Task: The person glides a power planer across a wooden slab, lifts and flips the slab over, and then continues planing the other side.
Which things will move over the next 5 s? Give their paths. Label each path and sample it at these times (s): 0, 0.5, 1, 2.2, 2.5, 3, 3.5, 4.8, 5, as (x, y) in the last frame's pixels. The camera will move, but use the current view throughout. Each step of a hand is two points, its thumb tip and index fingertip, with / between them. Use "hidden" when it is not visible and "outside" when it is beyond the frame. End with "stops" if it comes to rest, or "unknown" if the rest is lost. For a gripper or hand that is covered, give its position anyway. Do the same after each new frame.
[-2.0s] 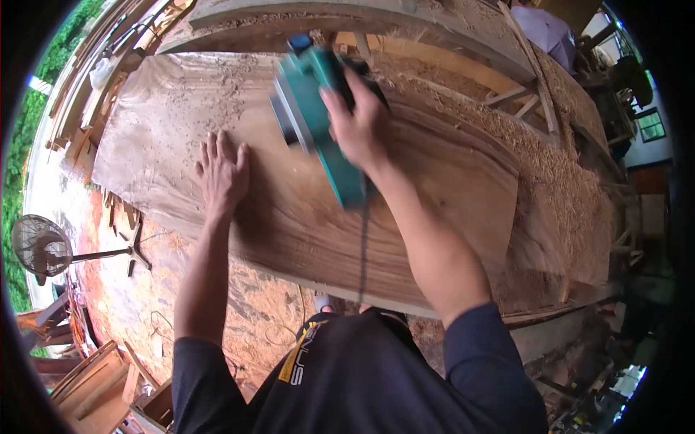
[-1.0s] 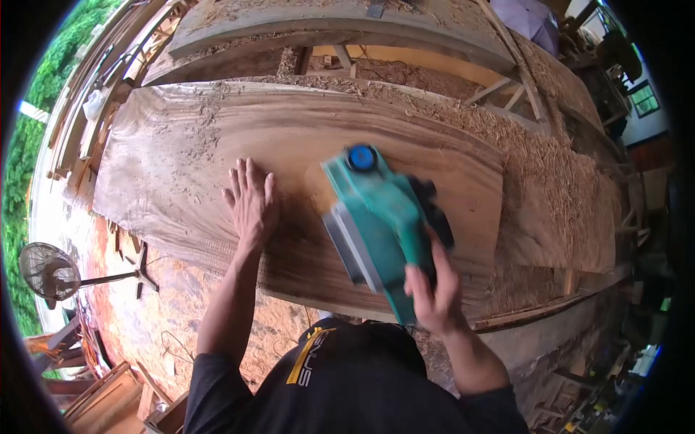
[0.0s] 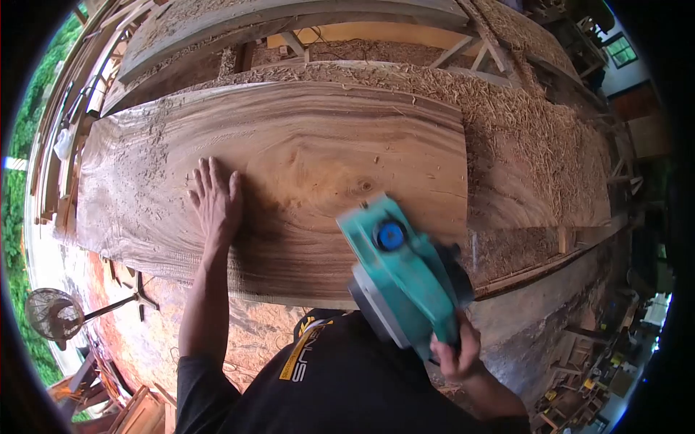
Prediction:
teal electric power planer: (405, 280) (343, 142) (432, 298) (446, 209) (439, 140) (459, 292) (472, 175) (296, 309) (227, 261)
left hand: (232, 175)/(207, 160) (239, 172)/(212, 155) (242, 171)/(218, 154) (284, 130)/(258, 107) (288, 131)/(262, 105) unknown
right hand: (436, 342)/(444, 310) (347, 134)/(351, 106) (457, 360)/(465, 331) (464, 248)/(473, 218) (451, 132)/(455, 114) (466, 353)/(481, 327) (481, 184)/(483, 165) (335, 367)/(335, 327) (256, 309)/(256, 264)

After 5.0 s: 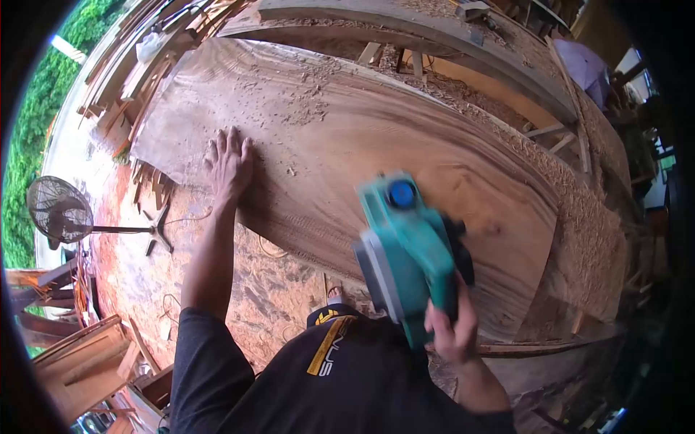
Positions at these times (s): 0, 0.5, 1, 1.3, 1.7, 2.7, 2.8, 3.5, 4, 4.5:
teal electric power planer: (412, 256) (365, 216) (348, 195) (308, 134) (392, 294) (371, 231) (404, 289) (327, 111) (418, 250) (426, 244)
left hand: (247, 141)/(230, 128) (237, 162)/(238, 140) (245, 155)/(238, 137) (242, 142)/(226, 128) (244, 143)/(227, 130) (246, 143)/(228, 129) (248, 143)/(228, 129) (249, 142)/(229, 129) (250, 145)/(229, 129) (282, 144)/(253, 129)
right hand: (433, 308)/(445, 268) (370, 241)/(382, 197) (351, 240)/(371, 197) (299, 114)/(311, 92) (408, 356)/(425, 320) (399, 280)/(408, 239) (429, 348)/(439, 313) (333, 97)/(340, 83) (443, 301)/(450, 264) (451, 305)/(459, 273)

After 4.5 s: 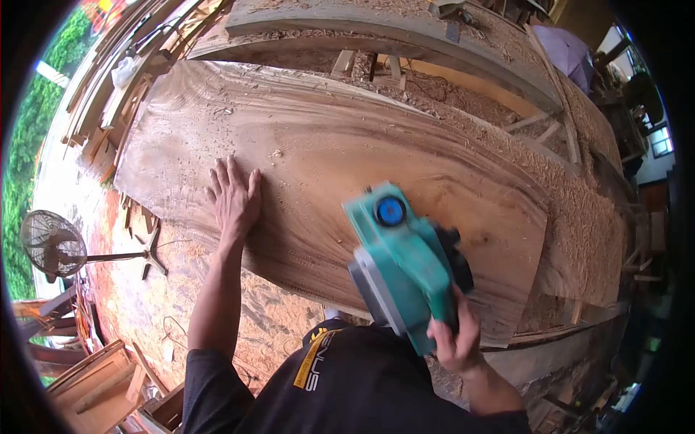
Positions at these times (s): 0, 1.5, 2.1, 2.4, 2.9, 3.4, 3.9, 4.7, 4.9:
teal electric power planer: (406, 268) (384, 137) (358, 295) (186, 199) (356, 307) (137, 197) (302, 284) (141, 198) (236, 240)
left hand: (255, 172)/(225, 159) (263, 171)/(235, 154) (160, 182)/(148, 178) (154, 188)/(143, 182) (149, 195)/(148, 196) (168, 230)/(173, 227) (193, 240)/(202, 238) (195, 258)/(203, 256) (162, 226)/(166, 219)
right hand: (436, 328)/(443, 294) (392, 124)/(394, 112) (394, 357)/(401, 320) (189, 204)/(199, 173) (406, 359)/(407, 315) (131, 186)/(135, 172) (360, 325)/(347, 283) (131, 192)/(138, 175) (279, 273)/(272, 232)

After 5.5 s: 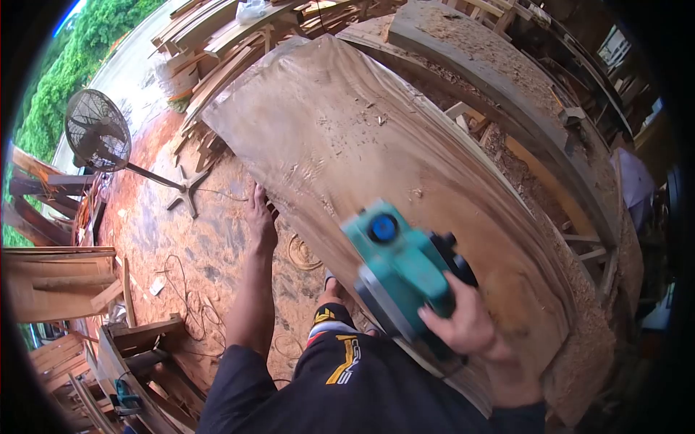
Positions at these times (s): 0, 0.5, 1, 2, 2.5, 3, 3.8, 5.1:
teal electric power planer: (407, 277) (318, 130) (468, 362) (376, 134) (496, 428) outside (574, 378) hidden
left hand: (258, 188)/(258, 180) (257, 182)/(255, 175) (268, 167)/(252, 166) (269, 168)/(243, 159) (446, 173)/(427, 139) (548, 333)/(565, 303) (518, 404)/(537, 387) unknown
right hand: (424, 308)/(430, 285) (294, 90)/(308, 109) (482, 398)/(479, 386) (349, 106)/(361, 107) outside outside (592, 373)/(587, 375) unknown

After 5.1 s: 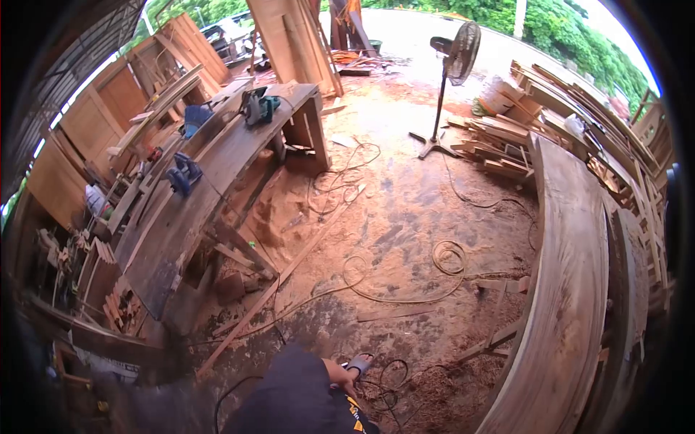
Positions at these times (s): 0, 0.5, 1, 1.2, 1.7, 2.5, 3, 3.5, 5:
teal electric power planer: hidden hidden outside outside outside outside outside outside (501, 433)

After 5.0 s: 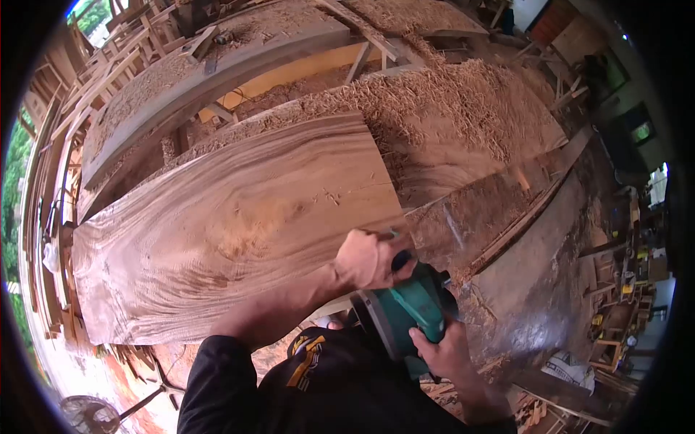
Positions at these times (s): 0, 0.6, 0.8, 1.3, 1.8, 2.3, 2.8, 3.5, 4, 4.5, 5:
teal electric power planer: (404, 309) (365, 178) (404, 258) (377, 186) (395, 215) (384, 198) (348, 173) (306, 156) (318, 241) (264, 216) (231, 250)
left hand: (408, 268)/(403, 244) (282, 149)/(263, 131) (283, 151)/(262, 133) (282, 151)/(262, 134) (340, 170)/(334, 153) (353, 148)/(346, 134) (236, 154)/(219, 142) (225, 156)/(215, 143) (184, 195)/(170, 184) (180, 197)/(166, 185) (131, 253)/(118, 253)
right hand: (410, 334)/(418, 317) (361, 146)/(361, 166) (423, 278)/(421, 278) (389, 168)/(389, 191) (412, 208)/(406, 225) (400, 201)/(398, 214) (363, 153)/(363, 175) (304, 121)/(314, 149) (337, 276)/(339, 267) (261, 204)/(274, 212) (243, 267)/(249, 262)

